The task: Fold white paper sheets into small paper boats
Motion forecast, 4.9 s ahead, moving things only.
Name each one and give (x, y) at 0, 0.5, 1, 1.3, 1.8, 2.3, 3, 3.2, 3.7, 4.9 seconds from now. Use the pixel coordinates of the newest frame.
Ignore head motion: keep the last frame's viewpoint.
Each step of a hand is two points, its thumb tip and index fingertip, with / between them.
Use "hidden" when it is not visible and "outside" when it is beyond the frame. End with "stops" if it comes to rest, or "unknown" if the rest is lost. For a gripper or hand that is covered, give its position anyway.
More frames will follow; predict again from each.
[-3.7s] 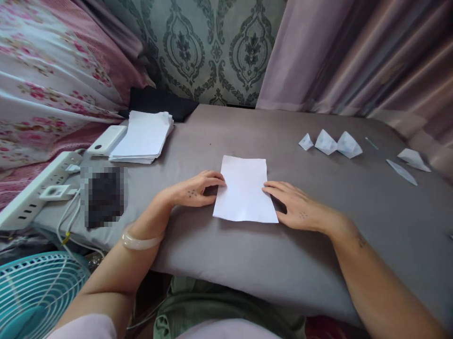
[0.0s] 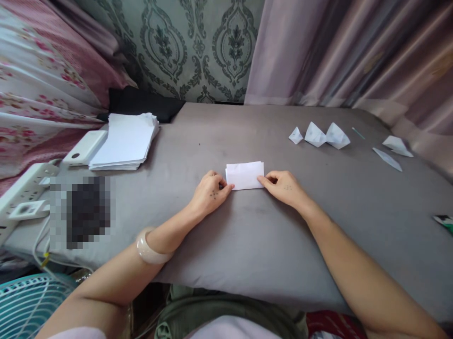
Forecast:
white paper sheet: (245, 175) (240, 178) (243, 177) (243, 160) (241, 173) (240, 171) (231, 165) stops
left hand: (232, 185)/(227, 190) (231, 184)/(228, 177) (232, 184)/(230, 183) (231, 170)/(221, 172) (224, 176)/(218, 160) (231, 179)/(226, 174) (221, 175)/(225, 174) (227, 185)/(229, 187) (226, 185)/(222, 188) (223, 180)/(231, 179)
right hand: (258, 178)/(263, 187) (252, 182)/(242, 183) (255, 184)/(254, 165) (259, 171)/(261, 162) (254, 175)/(255, 166) (253, 183)/(250, 174) (263, 176)/(266, 157) (256, 188)/(246, 173) (246, 182)/(243, 183) (248, 177)/(254, 176)

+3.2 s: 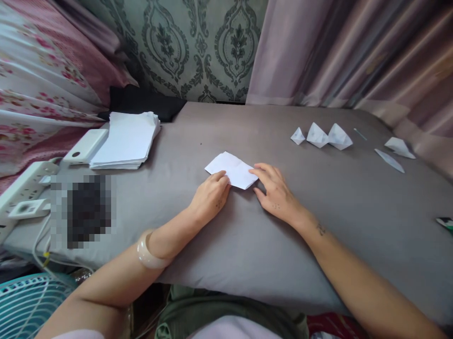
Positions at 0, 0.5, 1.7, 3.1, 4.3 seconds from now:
left hand: (230, 185)/(231, 187) (228, 185)/(224, 188) (225, 180)/(233, 179) (237, 192)/(239, 193) (232, 179)/(231, 173)
right hand: (258, 188)/(249, 173) (248, 182)/(246, 184) (250, 177)/(256, 177) (244, 179)/(240, 179) (260, 195)/(247, 195)

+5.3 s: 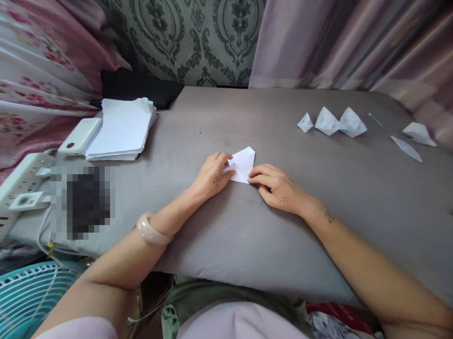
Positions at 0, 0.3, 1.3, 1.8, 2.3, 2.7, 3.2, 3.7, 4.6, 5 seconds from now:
left hand: (232, 171)/(233, 161) (234, 171)/(228, 167) (236, 175)/(232, 180) (236, 169)/(231, 152) (237, 168)/(233, 151) (230, 164)/(228, 149) (229, 163)/(226, 160) (225, 163)/(233, 166) (232, 163)/(229, 158) (232, 168)/(230, 156)
right hand: (262, 184)/(247, 186) (250, 174)/(242, 177) (244, 165)/(241, 168) (243, 164)/(244, 155) (244, 165)/(241, 147) (243, 165)/(244, 157) (246, 164)/(246, 161) (251, 162)/(245, 165) (255, 164)/(251, 153) (257, 166)/(255, 157)

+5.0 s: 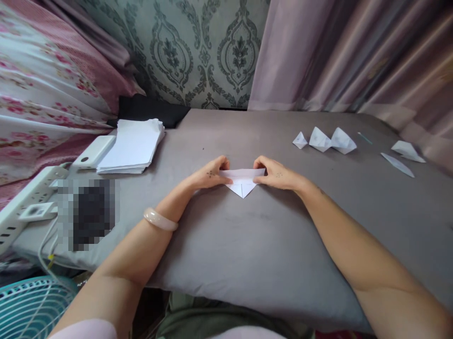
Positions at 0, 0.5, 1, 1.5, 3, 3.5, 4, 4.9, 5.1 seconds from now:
white paper sheet: (242, 181) (243, 187) (250, 167) (247, 177) (247, 177) (249, 177) (253, 176) (285, 186) (289, 185)
left hand: (232, 181)/(230, 170) (232, 181)/(230, 180) (230, 169)/(233, 172) (229, 184)/(226, 187) (226, 179)/(226, 174) (240, 187)/(244, 184) (242, 182)/(242, 182) (274, 219)/(266, 220) (272, 197)/(265, 194)
right hand: (256, 180)/(254, 171) (259, 182)/(253, 182) (275, 169)/(265, 174) (269, 186)/(266, 191) (269, 181)/(272, 173) (273, 190)/(255, 188) (284, 187)/(271, 185) (287, 170)/(285, 168) (288, 172)/(289, 164)

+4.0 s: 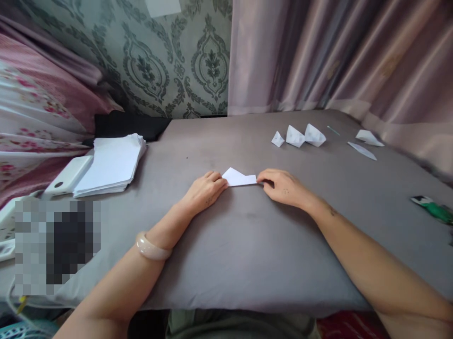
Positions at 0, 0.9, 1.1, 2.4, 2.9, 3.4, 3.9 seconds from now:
white paper sheet: (236, 178) (263, 183) (267, 182) (229, 175) (228, 176) (232, 183) (232, 188)
left hand: (226, 185)/(227, 185) (257, 216)/(251, 218) (252, 195)/(247, 194) (222, 157)/(227, 155) (222, 157)/(226, 151) (226, 160)/(230, 153) (225, 161)/(228, 157)
right hand: (266, 184)/(255, 184) (262, 168)/(262, 166) (263, 169)/(265, 162) (233, 168)/(224, 153) (232, 166)/(218, 151) (230, 160)/(222, 157) (232, 163)/(229, 167)

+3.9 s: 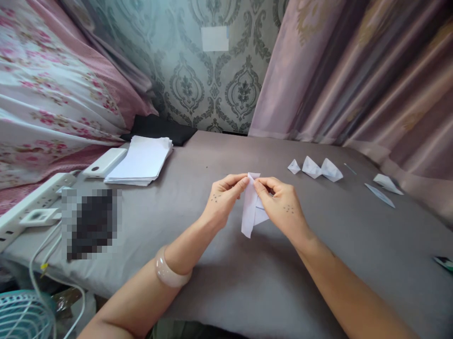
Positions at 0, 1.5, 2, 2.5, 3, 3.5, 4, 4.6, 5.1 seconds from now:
white paper sheet: (252, 205) (245, 212) (244, 214) (246, 214) (246, 212) (253, 213) (273, 187) (264, 190) (255, 194)
left hand: (251, 180)/(252, 176) (245, 181)/(244, 183) (243, 180)/(242, 186) (249, 180)/(245, 188) (251, 181)/(248, 186) (249, 180)/(250, 186) (243, 177)/(241, 179) (253, 185)/(248, 183) (251, 181)/(252, 181)
right hand: (256, 182)/(251, 185) (251, 187)/(242, 179) (251, 196)/(241, 186) (247, 182)/(246, 194) (246, 185)/(247, 189) (248, 187)/(248, 191) (257, 192)/(253, 190) (262, 186)/(262, 193) (257, 188)/(259, 183)

